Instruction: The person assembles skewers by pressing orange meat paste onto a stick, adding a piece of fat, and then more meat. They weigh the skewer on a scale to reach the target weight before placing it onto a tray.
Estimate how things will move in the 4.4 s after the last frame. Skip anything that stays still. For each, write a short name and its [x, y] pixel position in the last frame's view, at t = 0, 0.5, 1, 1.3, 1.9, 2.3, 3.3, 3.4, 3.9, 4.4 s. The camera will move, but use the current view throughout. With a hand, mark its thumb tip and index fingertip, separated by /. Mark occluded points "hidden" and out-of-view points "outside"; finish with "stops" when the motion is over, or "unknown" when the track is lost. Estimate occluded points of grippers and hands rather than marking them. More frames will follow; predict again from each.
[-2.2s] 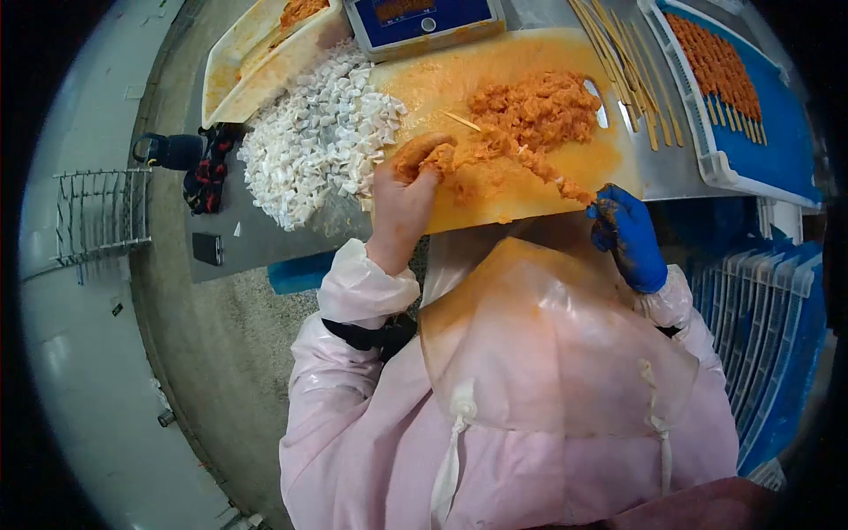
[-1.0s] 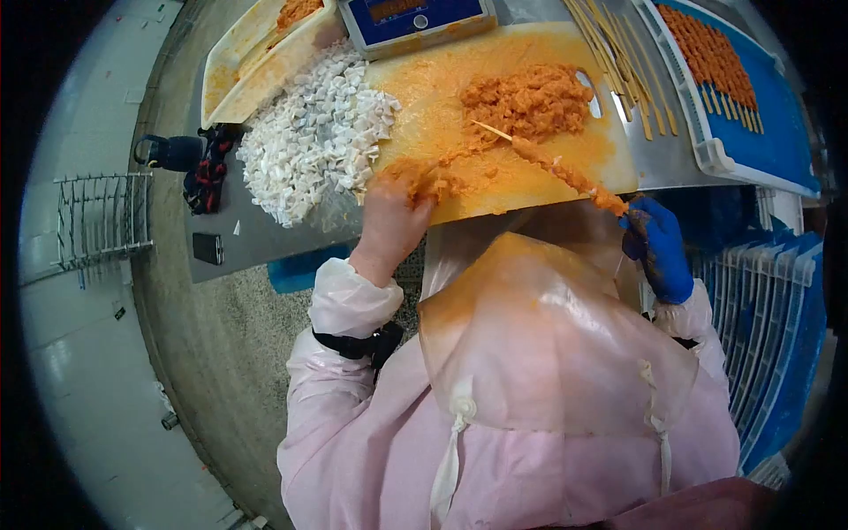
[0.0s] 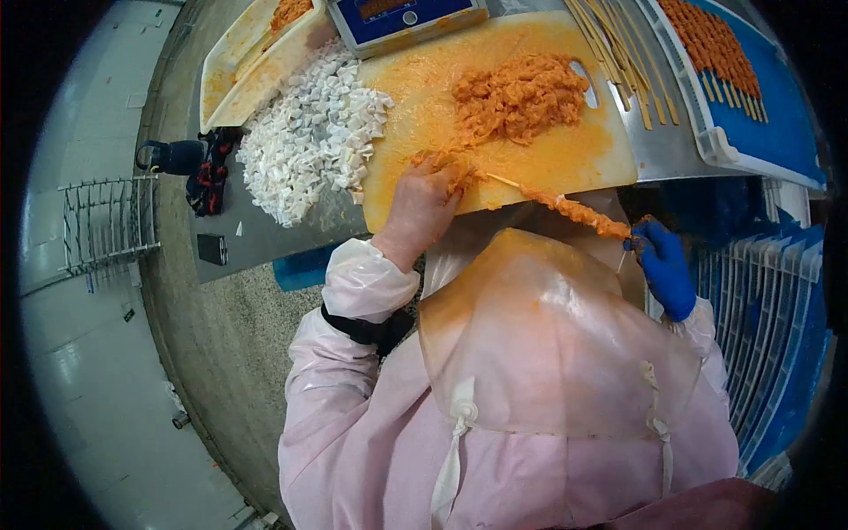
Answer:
wooden skewer with orange meat: [572, 209] [570, 211] [562, 207] [550, 200] [529, 193] [525, 190] [536, 178] [536, 179] [538, 185] [541, 204]
small white piece of fat: hidden hidden hidden hidden hidden hidden [376, 157] [384, 154] [420, 148] [438, 174]
left hand: [456, 188]/[464, 167] [461, 187]/[469, 169] [468, 189]/[483, 168] [469, 188]/[483, 168] [486, 200]/[494, 178] [490, 205]/[505, 175] [362, 159]/[365, 143] [376, 158]/[378, 144] [408, 158]/[410, 149] [429, 180]/[431, 172]
right hand: [636, 240]/[632, 244] [633, 242]/[629, 242] [628, 233]/[624, 236] [616, 223]/[613, 224] [601, 218]/[597, 217] [601, 219]/[595, 223] [606, 210]/[598, 210] [607, 211]/[598, 211] [609, 215]/[602, 218] [612, 233]/[609, 233]

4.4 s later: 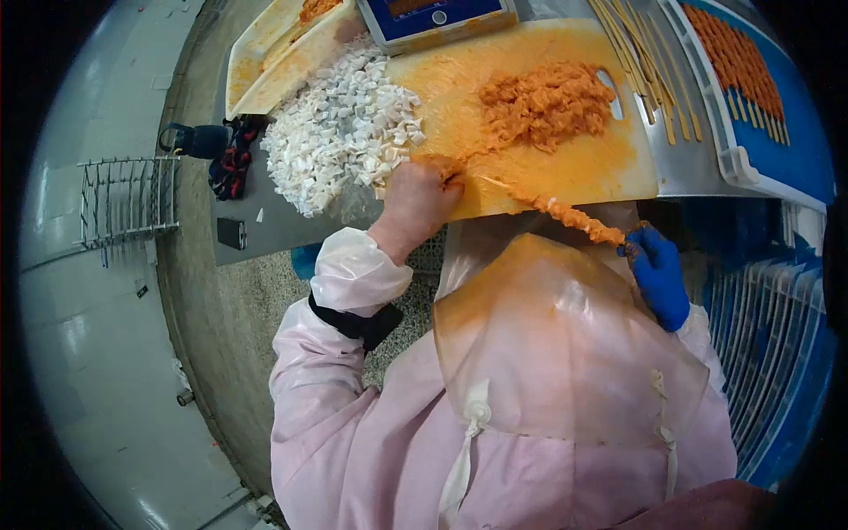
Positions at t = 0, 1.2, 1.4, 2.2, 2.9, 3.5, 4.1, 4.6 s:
wooden skewer with orange meat: [560, 212] [547, 212] [532, 205] [561, 199] [607, 199] [607, 203] [605, 206] [598, 210]
small white piece of fat: [461, 175] [475, 182] [481, 180] [507, 172] [561, 164] [563, 169] [557, 174] [547, 178]
piece of orange meat: hidden hidden hidden hidden [526, 99] [517, 112] [497, 155] [500, 176]
left hand: [452, 181]/[453, 173] [466, 188]/[467, 177] [465, 189]/[468, 177] [454, 168]/[455, 152] [527, 106]/[519, 87] [517, 131]/[517, 106] [494, 173]/[503, 155] [489, 208]/[509, 186]
right hand: [629, 247]/[626, 247] [612, 248]/[610, 241] [598, 244]/[598, 241] [626, 238]/[624, 231] [664, 253]/[658, 255] stops

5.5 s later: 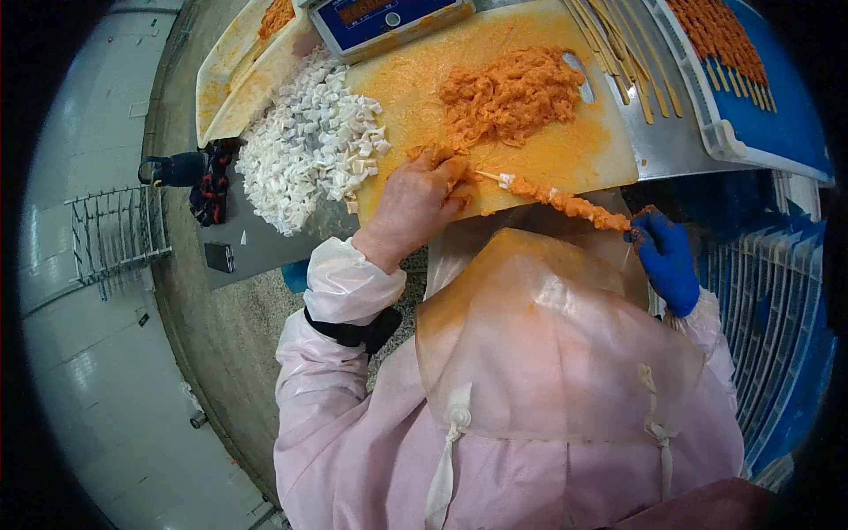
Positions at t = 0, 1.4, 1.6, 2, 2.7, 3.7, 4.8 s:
wooden skewer with orange meat: [563, 203] [529, 191] [529, 192] [560, 196] [540, 199] [522, 188] [514, 189]
small white piece of fat: [506, 182] hidden [475, 178] [515, 174] [495, 183] [479, 177] hidden
piece of orange meat: [464, 172] [465, 171] [456, 168] [491, 168] [474, 177] [461, 175] hidden
left hand: [459, 189]/[465, 168] [454, 195]/[472, 173] [442, 175]/[455, 148] [444, 171]/[451, 150] [431, 193]/[431, 175] [438, 183]/[439, 164] [450, 189]/[466, 171]
right hand: [635, 232]/[632, 231] [605, 215]/[601, 214] [604, 219]/[599, 220] [637, 230]/[632, 235] [621, 231]/[618, 232] [610, 214]/[607, 208] [598, 216]/[597, 215]

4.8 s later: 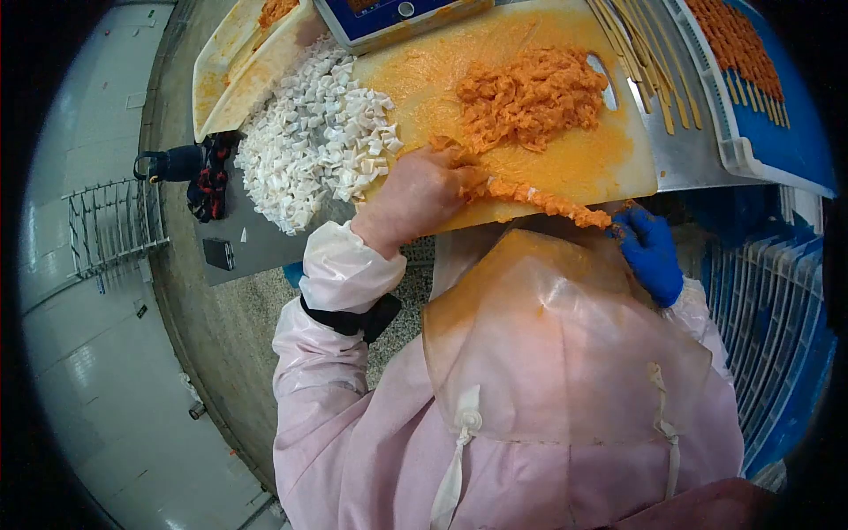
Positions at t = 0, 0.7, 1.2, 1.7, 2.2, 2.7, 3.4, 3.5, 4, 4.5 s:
wooden skewer with orange meat: [533, 196] [549, 168] [563, 164] [583, 171] [579, 176] [572, 180] [567, 189] [570, 187] [572, 190] [562, 202]
left hand: [467, 195]/[484, 177] [445, 147]/[455, 120] [476, 182]/[487, 163] [479, 175]/[472, 164] [466, 191]/[466, 172] [462, 161]/[452, 153] [454, 171]/[471, 153] [452, 170]/[466, 151] [470, 191]/[467, 173] [462, 224]/[481, 192]
right hand: [615, 227]/[613, 225] [629, 220]/[626, 228] [643, 238]/[636, 236] [656, 245]/[649, 244] [652, 243]/[644, 245] [649, 244]/[641, 244] [644, 249]/[640, 245] [646, 248]/[642, 245] [647, 248]/[644, 245] [641, 258]/[638, 254]

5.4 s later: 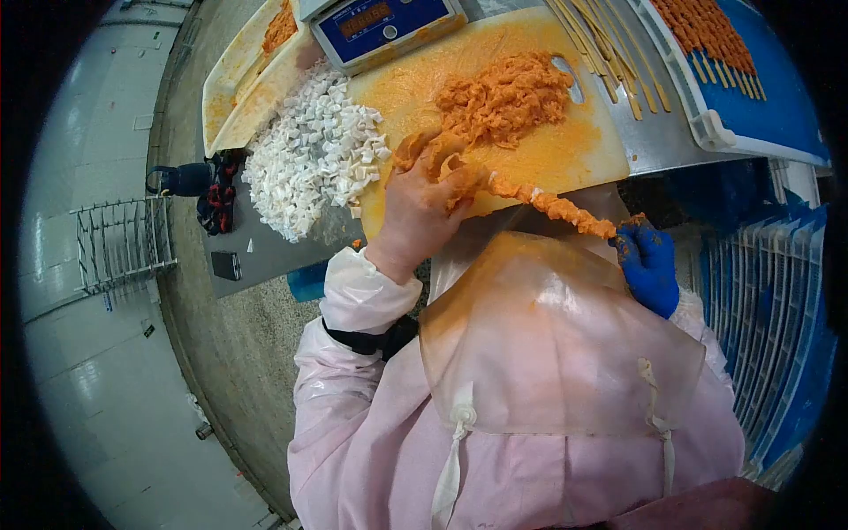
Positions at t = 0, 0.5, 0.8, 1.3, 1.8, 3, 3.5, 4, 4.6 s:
wooden skewer with orange meat: [533, 195] [539, 189] [531, 186] [532, 182] [532, 175] outside outside outside [629, 125]
left hand: [463, 191]/[481, 170] [456, 197]/[453, 174] [464, 169]/[481, 129] [465, 159]/[474, 136] [468, 158]/[475, 138] [397, 154]/[411, 145] [386, 166]/[398, 155] [416, 165]/[428, 153] [537, 42]/[563, 29]
right hand: [619, 241]/[617, 236] [624, 235]/[621, 233] [621, 230]/[614, 233] [621, 228]/[616, 230] [622, 224]/[615, 226] outside outside [624, 55]/[624, 70] [661, 217]/[657, 236]

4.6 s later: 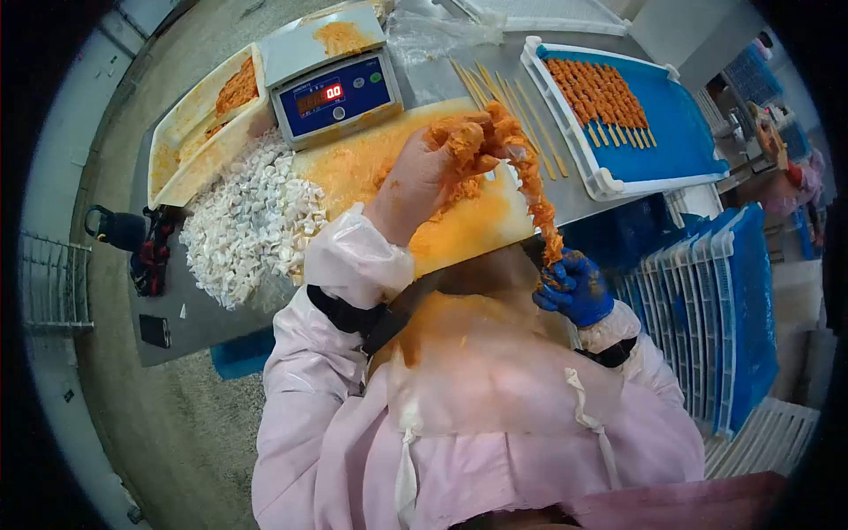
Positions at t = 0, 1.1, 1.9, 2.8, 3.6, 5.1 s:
wooden skewer with orange meat: [535, 189] [512, 202] [516, 198] [533, 206] [531, 210] [520, 208]
left hand: [477, 135]/[493, 124] [459, 152]/[487, 133] [450, 138]/[469, 121] [468, 162]/[479, 150] [473, 171]/[485, 159] [478, 158]/[506, 143]
right hand: [565, 256]/[564, 270] [556, 261]/[554, 271] [561, 255]/[554, 263] [573, 268]/[576, 248] [574, 273]/[566, 262] [564, 271]/[567, 278]

